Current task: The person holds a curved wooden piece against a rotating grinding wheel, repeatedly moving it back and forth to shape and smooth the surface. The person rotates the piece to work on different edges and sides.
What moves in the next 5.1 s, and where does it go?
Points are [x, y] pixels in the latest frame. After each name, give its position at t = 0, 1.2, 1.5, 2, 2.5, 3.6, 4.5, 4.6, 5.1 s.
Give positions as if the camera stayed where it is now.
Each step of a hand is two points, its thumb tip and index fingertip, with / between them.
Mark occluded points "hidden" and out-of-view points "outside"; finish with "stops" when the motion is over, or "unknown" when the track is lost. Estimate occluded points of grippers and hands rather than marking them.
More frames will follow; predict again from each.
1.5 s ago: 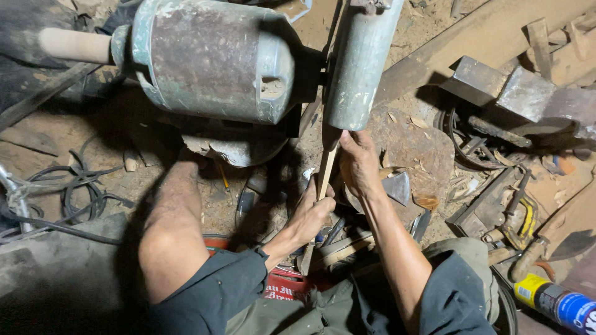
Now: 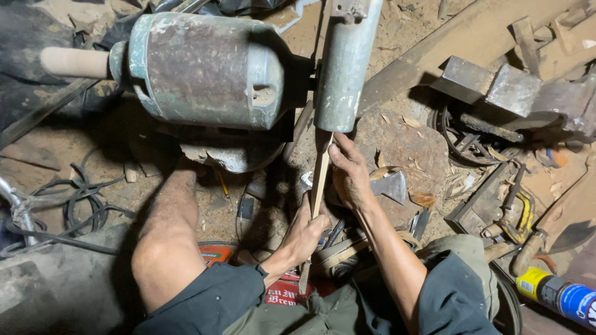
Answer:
curved light wooden piece: [319, 181] [354, 180] [350, 178] [332, 155] [327, 158] [337, 164] [323, 174] [321, 176] [322, 188]
left hand: [325, 218]/[322, 212] [342, 230]/[319, 194] [353, 234]/[319, 188] [336, 192]/[332, 186] [338, 180]/[330, 187] [329, 209]/[311, 178] [329, 207]/[327, 202] [328, 211]/[325, 205] [322, 231]/[313, 208]
right hand: [333, 149]/[328, 132] [392, 166]/[370, 143] [385, 153]/[365, 135] [347, 123]/[344, 101] [336, 122]/[334, 107] [361, 146]/[359, 118] [336, 138]/[333, 120] [333, 142]/[332, 121] [335, 166]/[337, 133]

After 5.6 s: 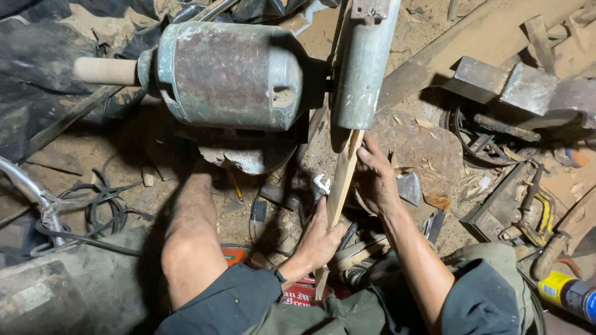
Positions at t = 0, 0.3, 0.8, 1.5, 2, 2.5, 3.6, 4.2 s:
curved light wooden piece: [341, 183] [338, 179] [334, 188] [361, 177] [366, 168] [371, 164] [377, 177] [385, 150]
left hand: [345, 223]/[322, 192] [345, 214]/[342, 210] [340, 225]/[338, 220] [342, 207]/[326, 182] [330, 193]/[331, 177] [341, 198]/[342, 181] [361, 210]/[361, 191] [357, 212]/[359, 187]
right hand: [362, 155]/[356, 127] [353, 138]/[347, 122] [347, 151]/[344, 132] [389, 176]/[391, 147] [378, 180]/[380, 152] [382, 176]/[385, 147] [395, 163]/[387, 155] [408, 154]/[399, 138]

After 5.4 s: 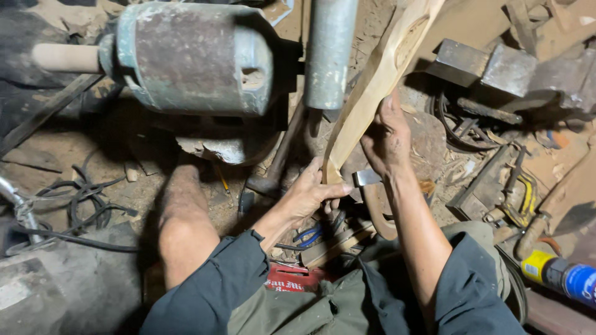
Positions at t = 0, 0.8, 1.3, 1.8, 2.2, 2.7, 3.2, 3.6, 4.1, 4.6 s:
curved light wooden piece: [374, 86] [325, 139] [325, 134] [322, 140] [356, 114] [332, 147] [326, 137] [325, 139] [322, 143] [354, 121]
left hand: [348, 189]/[341, 161] [335, 154]/[334, 159] [331, 162]/[327, 164] [326, 177]/[319, 182] [339, 195]/[323, 180] [345, 163]/[341, 169] [333, 172]/[322, 166] [328, 184]/[322, 179] [317, 203]/[314, 197] [334, 194]/[308, 162]
right hand: [389, 100]/[382, 75] [345, 85]/[343, 68] [336, 94]/[333, 81] [328, 115]/[329, 98] [373, 113]/[353, 107] [358, 89]/[363, 56] [347, 97]/[346, 82] [337, 115]/[346, 82] [330, 130]/[340, 102] [370, 123]/[367, 98]

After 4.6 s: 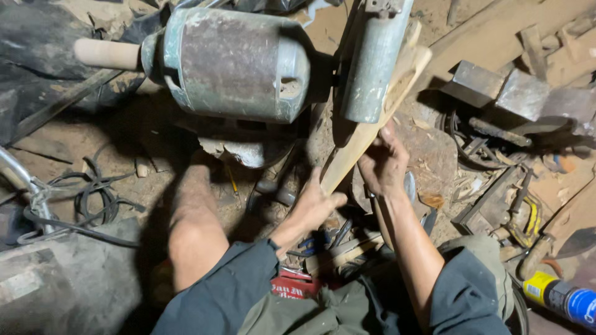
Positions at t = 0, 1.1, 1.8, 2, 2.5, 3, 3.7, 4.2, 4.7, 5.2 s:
curved light wooden piece: [365, 130] [333, 146] [346, 138] [340, 144] [331, 148] [353, 145] [337, 147] [332, 150] [346, 140] [334, 149]
left hand: [342, 200]/[316, 168] [328, 200]/[325, 196] [341, 187]/[336, 181] [335, 190]/[329, 185] [325, 201]/[323, 197] [321, 216]/[302, 190] [333, 191]/[331, 186] [327, 204]/[325, 203] [337, 187]/[335, 181] [331, 195]/[328, 190]
right hand: [383, 133]/[379, 110] [343, 127]/[349, 104] [363, 106]/[368, 77] [354, 107]/[362, 81] [343, 130]/[352, 101] [375, 142]/[376, 106] [351, 116]/[355, 96] [341, 135]/[350, 108] [364, 110]/[371, 83] [344, 126]/[357, 93]

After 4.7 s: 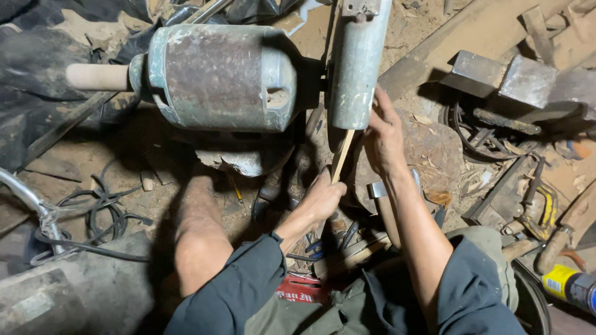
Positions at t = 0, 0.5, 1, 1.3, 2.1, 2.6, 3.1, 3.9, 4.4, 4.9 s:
curved light wooden piece: [347, 141] [337, 150] [336, 153] [334, 163] [383, 153] [391, 175] [390, 182] [366, 156] [342, 156] [338, 150]
left hand: [341, 188]/[340, 182] [336, 197]/[333, 192] [332, 209]/[332, 206] [331, 220]/[329, 203] [353, 209]/[345, 182] [372, 234]/[380, 213] [385, 215]/[402, 221] [356, 209]/[369, 210] [355, 203]/[329, 177] [356, 183]/[346, 168]
right hand: [363, 110]/[370, 82] [345, 127]/[356, 93] [345, 135]/[352, 108] [345, 150]/[348, 128] [406, 150]/[404, 124] [408, 151]/[415, 134] [407, 133]/[376, 133] [386, 109]/[371, 100] [354, 113]/[342, 101] [340, 104]/[331, 109]

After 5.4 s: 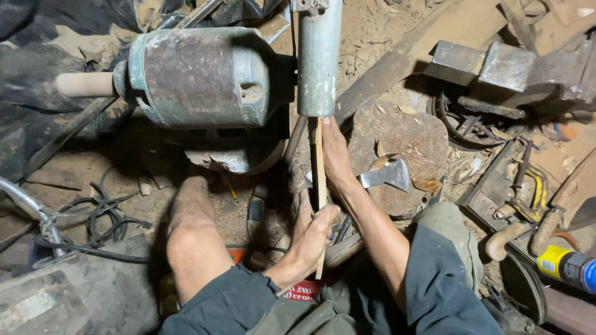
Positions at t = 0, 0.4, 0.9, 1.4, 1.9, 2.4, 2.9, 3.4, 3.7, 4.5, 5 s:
curved light wooden piece: [319, 167] [319, 157] [321, 151] [320, 172] [347, 174] [339, 151] [319, 137] [320, 139] [319, 138] [319, 137] [321, 141]
left hand: [336, 209]/[305, 188] [334, 195]/[301, 179] [336, 179]/[301, 164] [339, 210]/[308, 189] [341, 192]/[335, 175] [332, 188]/[342, 177] [308, 165]/[317, 159] [304, 154]/[321, 146] [293, 148]/[319, 140] [288, 144]/[318, 136] [291, 145]/[321, 140]
right hand: [325, 120]/[320, 104] [324, 110]/[313, 107] [315, 102]/[311, 103] [325, 119]/[326, 104] [348, 118]/[330, 126] [340, 106]/[324, 111] [323, 90]/[313, 90] [322, 79]/[313, 80] [320, 78]/[309, 81] [322, 77]/[310, 75] [326, 78]/[314, 75]

